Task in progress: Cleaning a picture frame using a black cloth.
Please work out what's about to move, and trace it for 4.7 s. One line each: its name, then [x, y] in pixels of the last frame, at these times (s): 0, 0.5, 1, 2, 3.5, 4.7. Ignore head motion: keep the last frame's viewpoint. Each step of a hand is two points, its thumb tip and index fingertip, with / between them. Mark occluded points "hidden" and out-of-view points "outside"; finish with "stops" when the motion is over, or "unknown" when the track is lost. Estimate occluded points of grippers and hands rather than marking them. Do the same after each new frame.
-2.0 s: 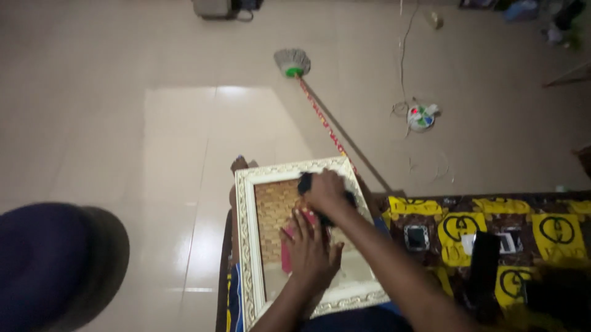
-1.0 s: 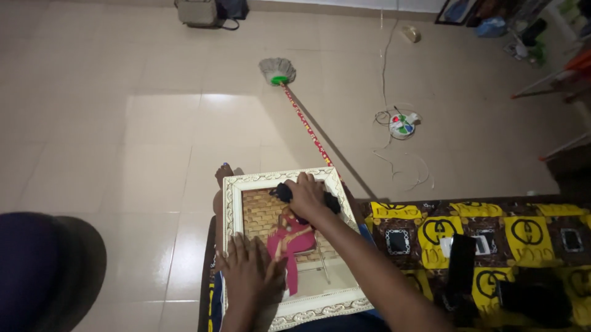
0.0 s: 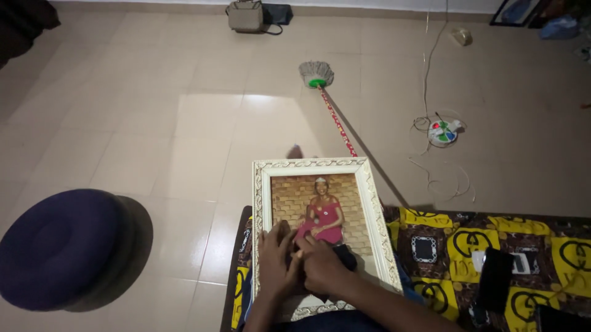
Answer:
black cloth: [332, 260] [325, 281] [326, 242] [336, 268] [323, 239] [372, 262]
left hand: [302, 250]/[294, 228] [299, 252]/[297, 229] [286, 241]/[294, 223] [288, 239]/[296, 228] [291, 228]/[287, 213] [301, 236]/[300, 235]
right hand: [304, 272]/[296, 257] [312, 295]/[305, 274] [307, 239]/[300, 221] [311, 270]/[308, 255] [302, 235]/[294, 219] [370, 253]/[375, 238]

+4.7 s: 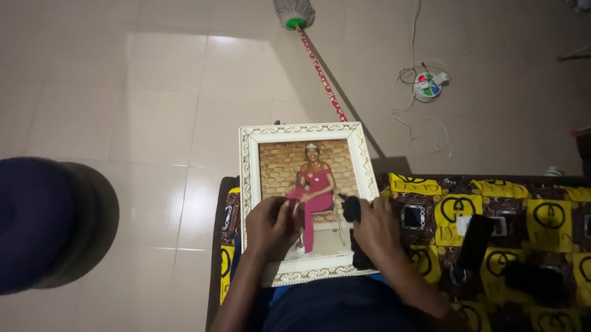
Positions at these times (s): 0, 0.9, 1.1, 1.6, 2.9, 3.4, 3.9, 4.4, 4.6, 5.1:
black cloth: [358, 226] [354, 181] [348, 173] [307, 170] [345, 213] [344, 207] [344, 178] [310, 197] [308, 240] [319, 236]
left hand: [287, 204]/[286, 202] [275, 199]/[267, 188] [252, 196]/[252, 177] [238, 197]/[246, 174] [291, 210]/[270, 185] [295, 211]/[270, 184] [296, 225]/[271, 194] [279, 244]/[254, 216] [259, 219]/[239, 194] [240, 157]/[240, 158]
right hand: [357, 218]/[362, 202] [350, 168]/[360, 160] [346, 162]/[355, 154] [286, 159]/[292, 146] [346, 210]/[348, 189] [347, 201]/[348, 186] [341, 176]/[344, 162] [289, 201]/[283, 179] [298, 249]/[282, 222] [303, 253]/[285, 235]

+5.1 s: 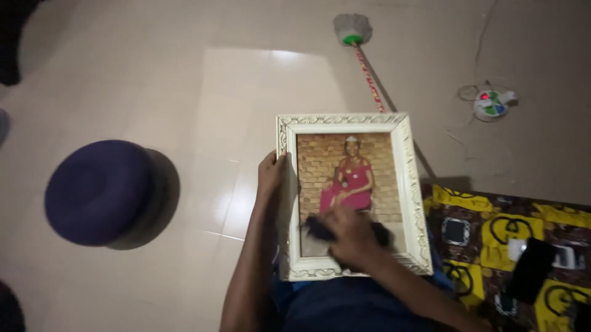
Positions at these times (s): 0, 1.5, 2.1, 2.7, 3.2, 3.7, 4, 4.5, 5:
white ornate picture frame: [349, 192] [412, 184] [413, 192] [394, 206] [400, 197] [342, 200] [309, 200] [396, 189] [374, 211]
black cloth: [349, 235] [433, 194] [332, 264] [539, 183] [334, 257] [513, 159] [474, 168] [399, 226] [334, 268]
left hand: [286, 153]/[286, 155] [308, 205]/[307, 193] [315, 221]/[303, 211] [272, 231]/[266, 205] [286, 245]/[272, 217] [209, 222]/[178, 200] [214, 249]/[175, 230] [319, 255]/[328, 198] [277, 272]/[293, 228]
right hand: [331, 249]/[316, 228] [425, 217]/[434, 164] [334, 258]/[315, 215] [519, 203]/[524, 139] [342, 233]/[338, 206] [509, 149]/[517, 107] [456, 175]/[465, 127] [349, 242]/[330, 223] [329, 265]/[306, 243]

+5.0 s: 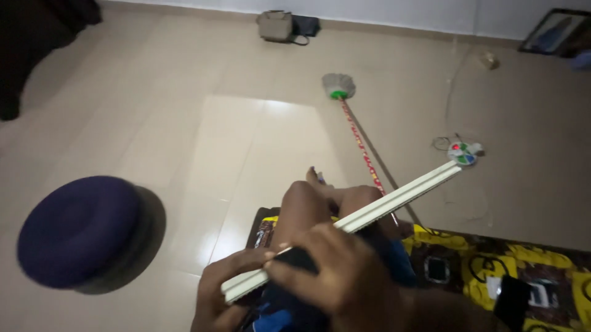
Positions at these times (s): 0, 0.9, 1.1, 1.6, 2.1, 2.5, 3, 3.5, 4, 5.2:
white ornate picture frame: [342, 235] [303, 255] [288, 254] [253, 250] [247, 253] [243, 247] [295, 224] [323, 241] [320, 235] [318, 225]
black cloth: [300, 281] [371, 232] [406, 194] [327, 223] [352, 226] [349, 230] [408, 273] [347, 226] [337, 218] [330, 232]
left hand: [253, 294]/[269, 251] [211, 272]/[230, 260] unknown
right hand: [296, 280]/[276, 258] [360, 238]/[345, 205] [410, 197]/[405, 154] [324, 240]/[325, 180] [324, 234]/[322, 214] [347, 245]/[345, 236] [401, 257]/[402, 247] [351, 216]/[367, 201] [322, 214]/[342, 196] [316, 219]/[331, 209]

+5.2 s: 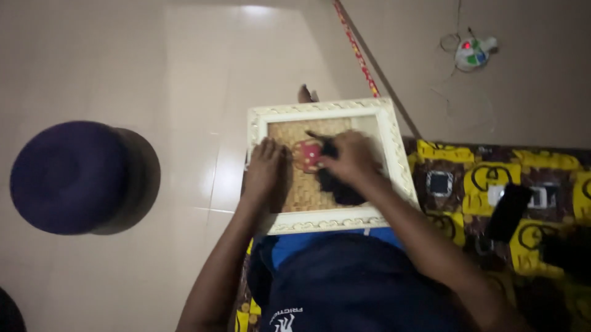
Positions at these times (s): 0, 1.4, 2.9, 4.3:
white ornate picture frame: [325, 166] [322, 171] [327, 167] [325, 179]
black cloth: [340, 173] [322, 187] [284, 160] [297, 170]
left hand: [278, 163]/[280, 148] [276, 169]/[277, 151] [249, 159]/[237, 144] [271, 163]/[257, 148]
right hand: [324, 161]/[339, 148] [296, 179]/[303, 157] [265, 147]/[262, 135] [270, 161]/[270, 144]

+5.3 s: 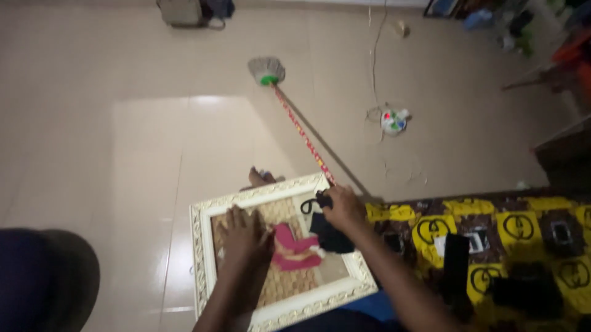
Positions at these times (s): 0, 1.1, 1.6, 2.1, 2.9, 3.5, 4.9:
black cloth: [331, 226] [361, 279] [325, 290] [269, 294] [275, 215] [328, 230] [292, 206]
left hand: [272, 232]/[257, 211] [265, 223]/[248, 204] [267, 225]/[249, 203] [236, 245]/[227, 228] [197, 255]/[191, 236] [187, 253]/[188, 234] [254, 273]/[233, 245]
right hand: [328, 207]/[329, 196] [365, 286]/[359, 266] [333, 299]/[324, 281] [241, 301]/[227, 288] [252, 198]/[247, 186] [325, 212]/[329, 200] [270, 200]/[274, 175]

